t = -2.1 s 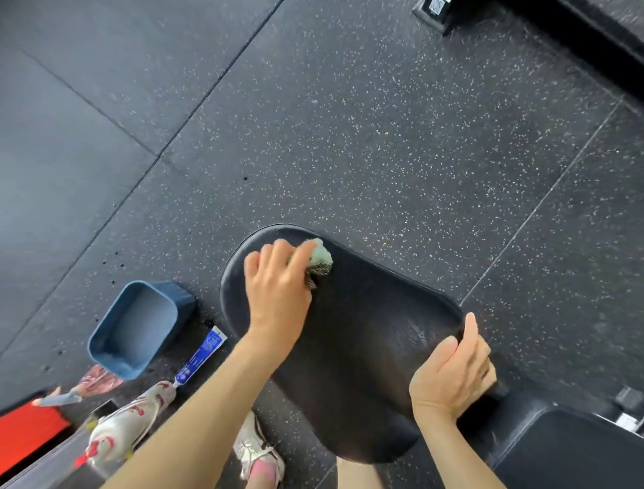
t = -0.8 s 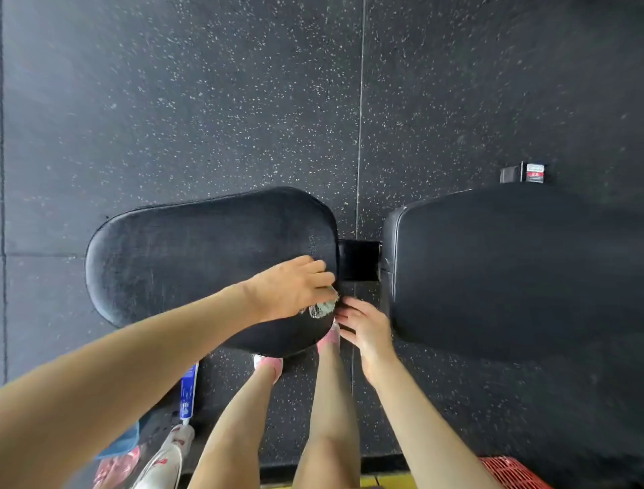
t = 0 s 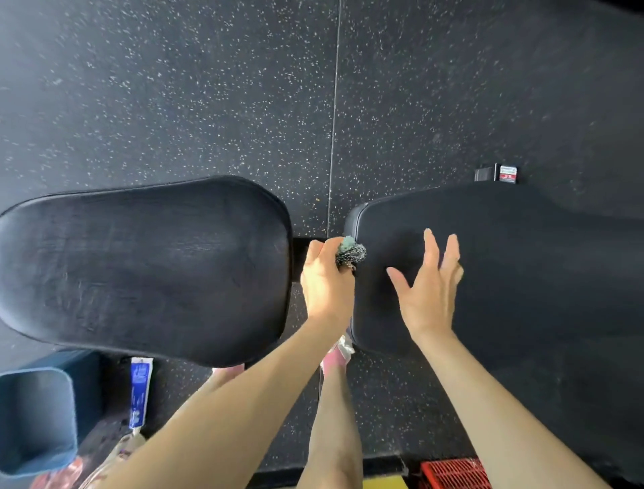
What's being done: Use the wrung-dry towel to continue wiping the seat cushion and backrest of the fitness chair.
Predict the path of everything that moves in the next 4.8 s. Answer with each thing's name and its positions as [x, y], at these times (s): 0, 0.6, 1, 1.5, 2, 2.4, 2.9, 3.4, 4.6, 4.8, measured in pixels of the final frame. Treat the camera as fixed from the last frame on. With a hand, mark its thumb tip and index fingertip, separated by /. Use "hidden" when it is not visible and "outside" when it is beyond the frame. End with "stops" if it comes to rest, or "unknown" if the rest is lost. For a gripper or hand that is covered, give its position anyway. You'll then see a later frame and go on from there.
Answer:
small green wadded towel: [349, 253] [403, 184] [369, 188] [383, 188] [352, 203] [352, 206] [344, 212] [340, 246] [350, 294] [345, 244]
left hand: [332, 265]/[345, 239] [387, 189]/[395, 174] [363, 195]/[358, 177] [363, 209]/[371, 180] [337, 218]/[341, 191] [339, 221]/[347, 200] [330, 232]/[340, 210] [330, 267]/[332, 240] [343, 314]/[345, 284] [333, 265]/[336, 236]
right hand: [394, 268]/[430, 232] [460, 217]/[492, 165] [440, 227]/[460, 171] [389, 240]/[408, 177] [364, 257]/[380, 185] [366, 259]/[380, 186] [365, 254]/[380, 182] [365, 253]/[377, 181] [370, 295]/[365, 223] [368, 296]/[367, 227]

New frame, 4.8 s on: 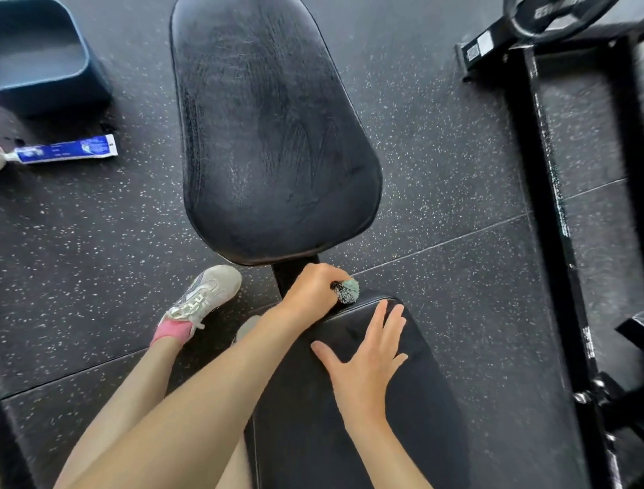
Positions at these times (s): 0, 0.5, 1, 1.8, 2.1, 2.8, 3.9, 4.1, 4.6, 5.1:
small green wadded towel: [346, 290] [284, 312] [270, 317] [256, 353] [241, 350] [254, 436] [246, 376] [249, 441] [269, 482] outside
left hand: [321, 287]/[350, 279] [268, 318]/[301, 310] [252, 322]/[282, 318] [241, 375]/[257, 348] [230, 370]/[245, 346] [250, 455]/[256, 427] [240, 393]/[251, 365] [252, 449]/[253, 435] outside/[275, 467] outside
right hand: [313, 335]/[389, 298] [315, 335]/[383, 297] [329, 348]/[371, 325] [327, 417]/[332, 386] [308, 417]/[324, 381] [298, 439]/[307, 406] [293, 447]/[304, 412] [294, 446]/[307, 411] [297, 449]/[307, 413] outside/[332, 465]

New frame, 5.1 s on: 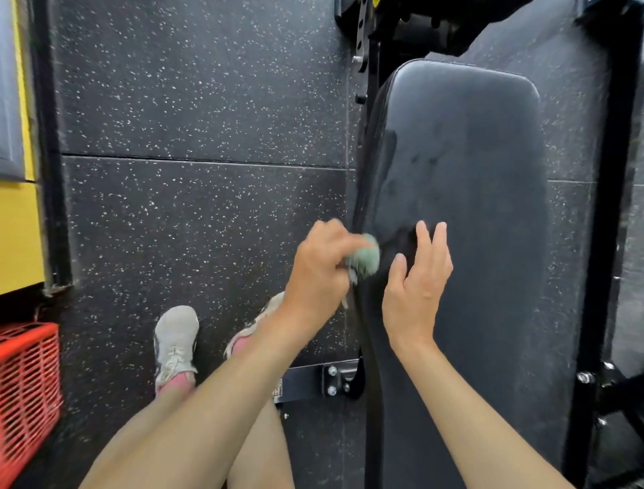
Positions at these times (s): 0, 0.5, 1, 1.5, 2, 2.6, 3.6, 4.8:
small green wadded towel: [362, 257] [350, 255] [349, 258] [334, 256] [338, 228] [343, 168] [343, 317] [330, 316]
left hand: [340, 270]/[371, 251] [338, 270]/[352, 247] [341, 266]/[355, 245] [328, 273]/[342, 248] [325, 247]/[342, 220] [335, 189]/[353, 158] [333, 339]/[344, 317] [327, 336]/[333, 319]
right hand: [403, 255]/[423, 222] [394, 266]/[419, 238] [377, 258]/[410, 233] [381, 259]/[414, 232] [378, 264]/[412, 236] [372, 263]/[404, 235] [389, 261]/[412, 230] [407, 378]/[430, 347]

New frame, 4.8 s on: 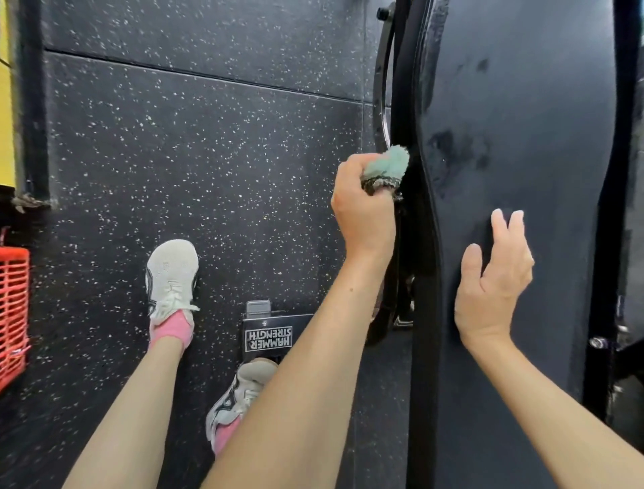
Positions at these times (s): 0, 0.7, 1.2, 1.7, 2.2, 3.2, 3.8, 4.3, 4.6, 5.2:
small green wadded towel: [386, 169] [417, 251] [417, 221] [415, 402] [417, 384] [418, 459] [465, 441] [476, 391] [487, 326] [475, 191]
left hand: [379, 201]/[391, 170] [402, 274]/[419, 247] [390, 245]/[412, 217] [388, 413]/[417, 396] [401, 400]/[423, 379] [395, 473]/[422, 455] [418, 432]/[449, 437] [453, 374]/[462, 376] [447, 326]/[482, 323] [465, 164]/[464, 188]
right hand: [476, 246]/[500, 213] [479, 244]/[498, 209] [485, 246]/[501, 210] [481, 318]/[504, 281] [477, 380]/[499, 348] [481, 423]/[509, 396] [484, 470]/[514, 443] [494, 432]/[527, 407] [489, 407]/[523, 381] [488, 270]/[527, 253]

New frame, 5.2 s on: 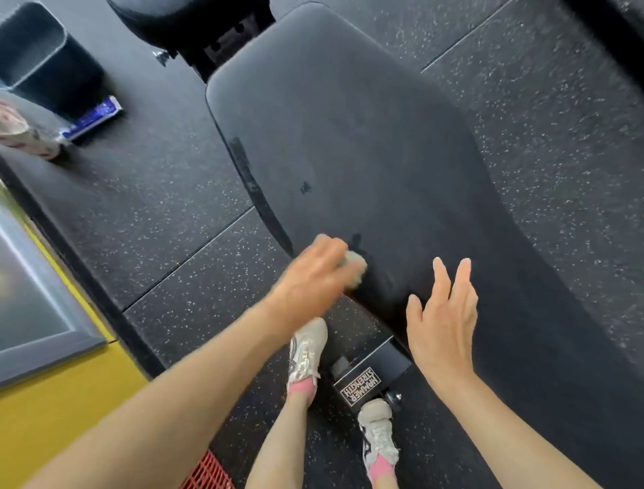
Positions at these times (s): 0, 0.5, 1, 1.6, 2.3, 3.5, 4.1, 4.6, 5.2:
small green wadded towel: [353, 268] [284, 174] [228, 107] [269, 101] [223, 79] [373, 253] [421, 257] [432, 243] [455, 240]
left hand: [329, 266]/[348, 266] [247, 183]/[284, 168] [202, 129]/[226, 99] [249, 125]/[271, 104] [196, 103]/[214, 64] [349, 244]/[366, 249] [406, 261]/[418, 275] [422, 258]/[426, 257] [431, 266]/[454, 241]
right hand: [416, 296]/[439, 259] [378, 238]/[408, 198] [356, 209]/[424, 163] [354, 214]/[418, 165] [361, 212]/[422, 160] [415, 234]/[430, 204] [527, 354]/[548, 319] [526, 369]/[540, 334] [556, 389]/[566, 352]

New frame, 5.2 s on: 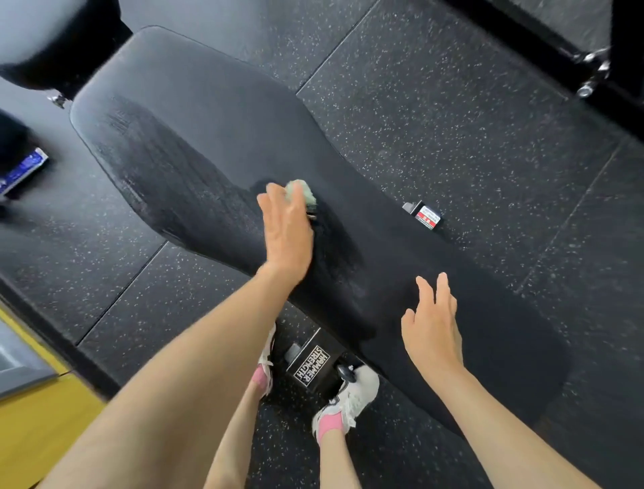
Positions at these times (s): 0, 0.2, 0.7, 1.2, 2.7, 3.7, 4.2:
small green wadded towel: [302, 198] [348, 296] [286, 234] [196, 161] [152, 31] [144, 24] [243, 75]
left hand: [287, 224]/[303, 199] [326, 279]/[352, 285] [264, 229]/[276, 231] [163, 153]/[197, 157] [133, 55]/[147, 33] [122, 37]/[137, 15] [214, 82]/[242, 63]
right hand: [415, 307]/[422, 275] [408, 304]/[416, 269] [324, 226]/[335, 193] [272, 150]/[298, 117] [265, 146]/[312, 107] [268, 148]/[312, 109] [259, 137]/[315, 101]

